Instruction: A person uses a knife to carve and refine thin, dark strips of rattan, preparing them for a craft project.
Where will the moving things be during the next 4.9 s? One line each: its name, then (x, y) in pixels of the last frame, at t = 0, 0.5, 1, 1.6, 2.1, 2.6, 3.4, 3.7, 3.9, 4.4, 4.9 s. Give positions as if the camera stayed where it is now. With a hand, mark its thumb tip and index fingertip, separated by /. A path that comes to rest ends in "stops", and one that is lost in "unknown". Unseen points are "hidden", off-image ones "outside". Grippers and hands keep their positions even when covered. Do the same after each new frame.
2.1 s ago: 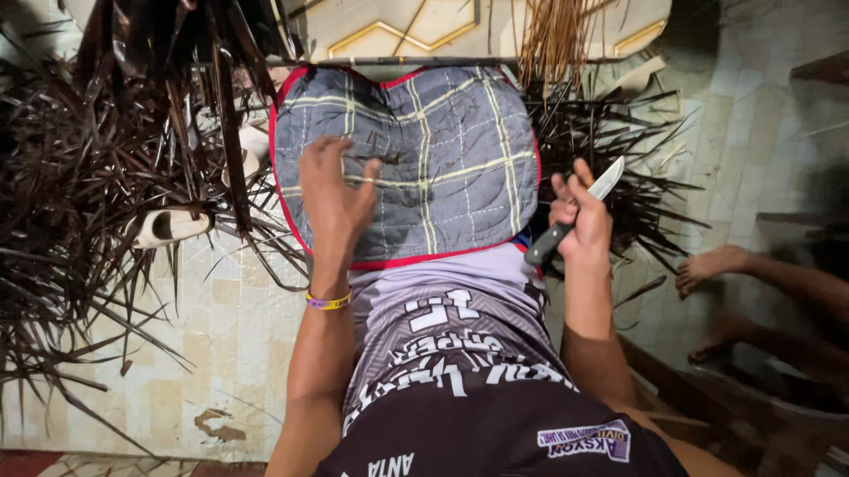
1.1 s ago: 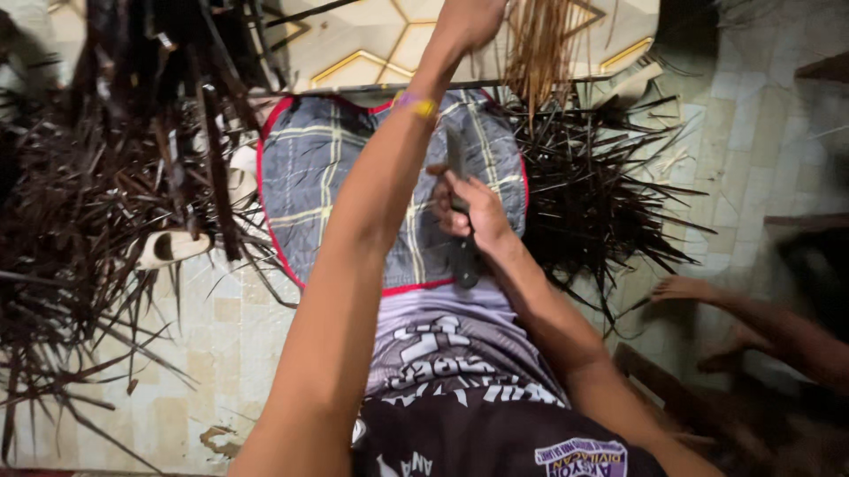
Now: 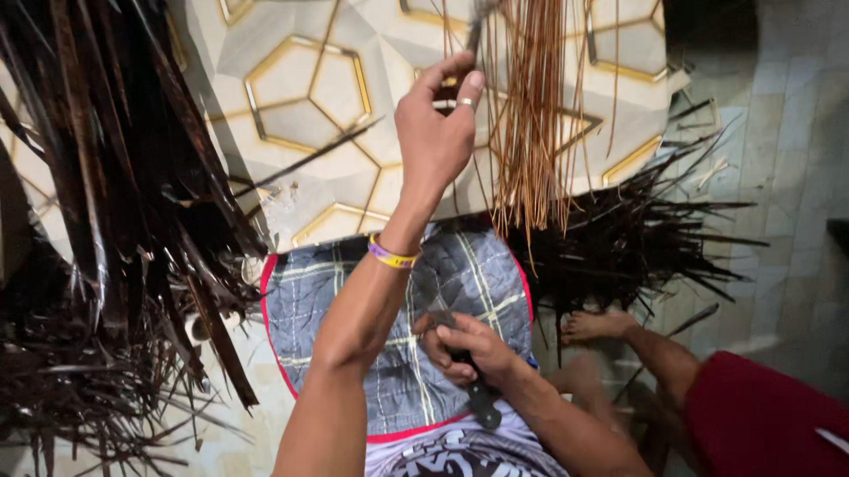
black-handled knife: (459, 355) (462, 353) (464, 365) (471, 368) (465, 378) (461, 373) (472, 355) (470, 357) (464, 361) (463, 359) (461, 367)
left hand: (477, 77)/(472, 54) (481, 64)/(480, 20) (475, 157)/(439, 129) (539, 128)/(498, 60) (534, 300)/(575, 238) (523, 227)/(563, 194) (307, 384)/(279, 380) (320, 384)/(282, 380) (402, 368)/(401, 351) (268, 385)/(228, 390) (341, 377)/(298, 349)
right hand: (442, 332)/(417, 329) (445, 334)/(420, 334) (446, 346)/(427, 348) (460, 355)/(435, 350) (438, 350)/(424, 351) (440, 349)/(423, 355) (456, 329)/(438, 329) (447, 333)/(434, 329) (445, 338)/(425, 328) (445, 337)/(423, 333) (446, 348)/(424, 342)

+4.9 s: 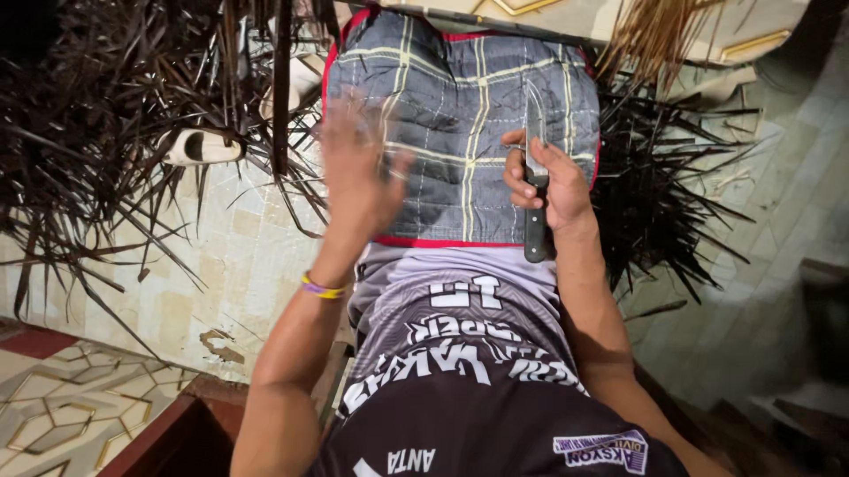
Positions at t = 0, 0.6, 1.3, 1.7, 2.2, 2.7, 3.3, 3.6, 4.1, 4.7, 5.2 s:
black-handled knife: (536, 172) (538, 174) (535, 178) (536, 178) (524, 162) (529, 174) (496, 169) (496, 175) (490, 170) (474, 169) (473, 163)
long dark rattan strip: hidden hidden hidden hidden outside outside (416, 45) (436, 47) (462, 23) (485, 61) (517, 16)
left hand: (407, 152)/(387, 90) (340, 157)/(338, 159) outside unknown
right hand: (533, 144)/(505, 141) (541, 139)/(508, 139) (543, 144)/(511, 144) (544, 147)/(510, 148) (534, 132)/(499, 134) (541, 140)/(501, 142) (494, 143)/(480, 146) (489, 141)/(482, 151) (481, 147)/(478, 156) (471, 155)/(471, 166) (467, 151)/(470, 168)

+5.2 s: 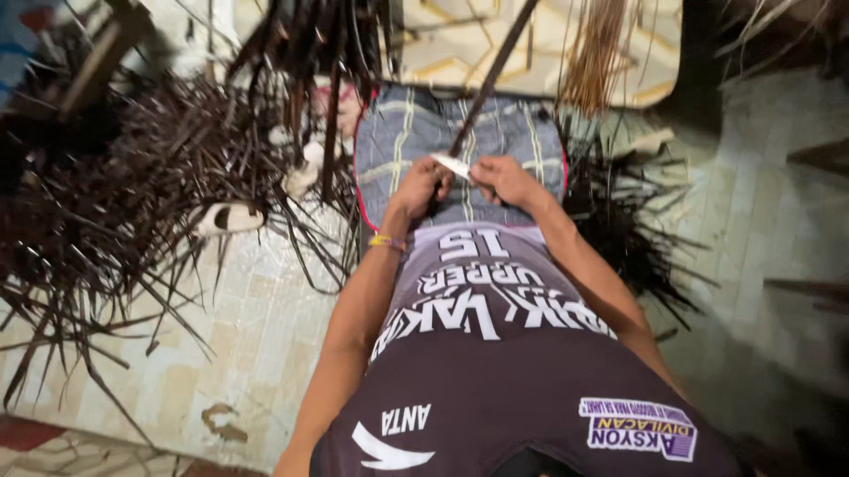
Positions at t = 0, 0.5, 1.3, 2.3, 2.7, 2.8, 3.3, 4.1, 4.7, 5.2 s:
black-handled knife: (475, 176) (479, 178) (475, 172) (490, 148) (498, 149) (492, 148) (487, 167) (489, 177) (478, 168) (474, 159)
long dark rattan strip: (495, 73) (504, 68) (474, 128) (478, 126) (492, 117) (485, 110) (497, 124) (537, 72) (474, 115) (474, 118)
left hand: (448, 165)/(452, 173) (451, 168)/(454, 164) (450, 170)/(454, 166) (440, 169)/(439, 180) (417, 168)/(436, 151) (430, 160)/(442, 154) (464, 162)/(467, 165) (472, 166)/(468, 175) (451, 160)/(452, 165) (446, 165)/(452, 152)
right hand: (470, 167)/(473, 181) (471, 170)/(472, 183) (473, 169)/(466, 154) (489, 145)/(489, 129) (494, 141)/(491, 123) (489, 149)/(482, 129) (479, 157)/(471, 148) (480, 170)/(471, 168) (475, 162)/(467, 149) (476, 159)/(467, 148)

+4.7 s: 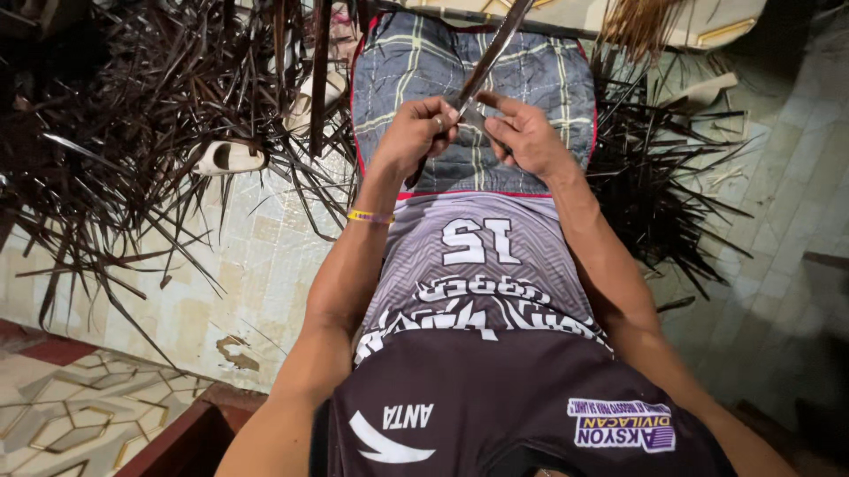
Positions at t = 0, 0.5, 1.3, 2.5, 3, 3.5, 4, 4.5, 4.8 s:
long dark rattan strip: (488, 60) (489, 62) (492, 67) (489, 45) (472, 42) (494, 52) (511, 60) (495, 59) (490, 56)
left hand: (458, 114)/(458, 120) (452, 121)/(460, 104) (449, 115)/(458, 120) (438, 112)/(451, 92) (429, 112)/(440, 96) (436, 120)/(443, 103) (433, 126)/(443, 114) (438, 124)/(450, 113) (438, 121)/(445, 104)
right hand: (485, 120)/(477, 103) (487, 115)/(479, 100) (483, 123)/(474, 123) (492, 124)/(482, 130) (497, 121)/(485, 125) (488, 117)/(477, 107) (473, 124)/(464, 106) (471, 128)/(461, 112) (480, 121)/(473, 105)

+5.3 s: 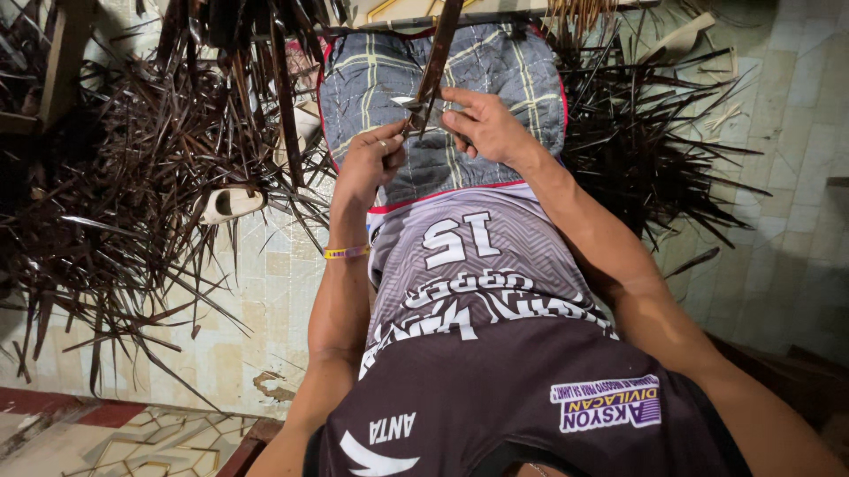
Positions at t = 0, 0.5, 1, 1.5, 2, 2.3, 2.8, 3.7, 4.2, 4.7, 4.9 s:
black-handled knife: (447, 110) (445, 115) (455, 104) (471, 94) (472, 94) (478, 92) (486, 79) (496, 67) (492, 73) (533, 99) (487, 108)
long dark rattan strip: (436, 60) (452, 66) (449, 70) (452, 73) (447, 77) (455, 73) (438, 97) (436, 101) (455, 83) (411, 80) (446, 85)
left hand: (400, 137)/(412, 120) (403, 140)/(419, 121) (383, 105)/(413, 111) (415, 114)/(418, 114) (424, 87)/(414, 72) (434, 90)/(441, 95) (395, 131)/(398, 141) (412, 120)/(416, 125) (445, 95)/(451, 96) (395, 98)/(403, 99) (434, 95)/(440, 104)
right hand: (445, 113)/(433, 91) (445, 124)/(429, 102) (449, 113)/(439, 83) (463, 88)/(463, 68) (462, 90)/(467, 69) (459, 91)/(457, 74) (482, 79)/(482, 56) (496, 70)/(505, 54) (490, 72)/(494, 54) (544, 53)/(524, 52) (467, 83)/(457, 69)

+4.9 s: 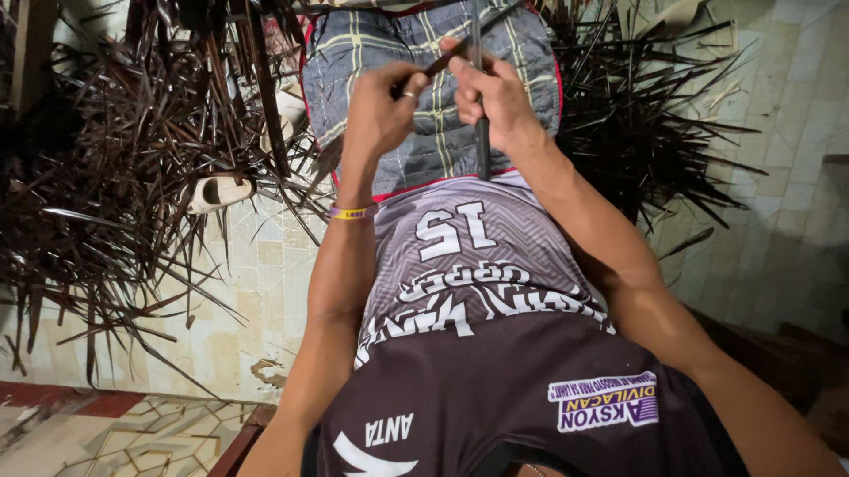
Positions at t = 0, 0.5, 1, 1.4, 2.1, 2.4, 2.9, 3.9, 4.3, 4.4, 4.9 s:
black-handled knife: (479, 90) (509, 82) (508, 86) (510, 87) (511, 94) (512, 92) (496, 94) (487, 82) (444, 89) (431, 85) (433, 110)
long dark rattan strip: (435, 66) (406, 94) (404, 89) (389, 84) (425, 78) (427, 71) (450, 53) (408, 44) (399, 46) (403, 35) (421, 52)
left hand: (423, 77)/(429, 86) (332, 131)/(341, 114) (326, 161)/(328, 147) (350, 130)/(351, 122) (342, 125)/(346, 113) (357, 118)/(356, 104) (407, 113)/(413, 77) (404, 84)/(415, 91) (393, 82)/(403, 75) (391, 88)/(405, 87) (403, 99)/(411, 118)
right hand: (458, 64)/(447, 49) (487, 52)/(482, 47) (495, 48)/(490, 42) (500, 41)/(486, 47) (506, 40)/(496, 38) (501, 44)/(495, 50) (468, 63)/(470, 68) (466, 61)/(460, 57) (433, 85)/(431, 81) (425, 101)/(432, 95) (424, 114)/(432, 104)

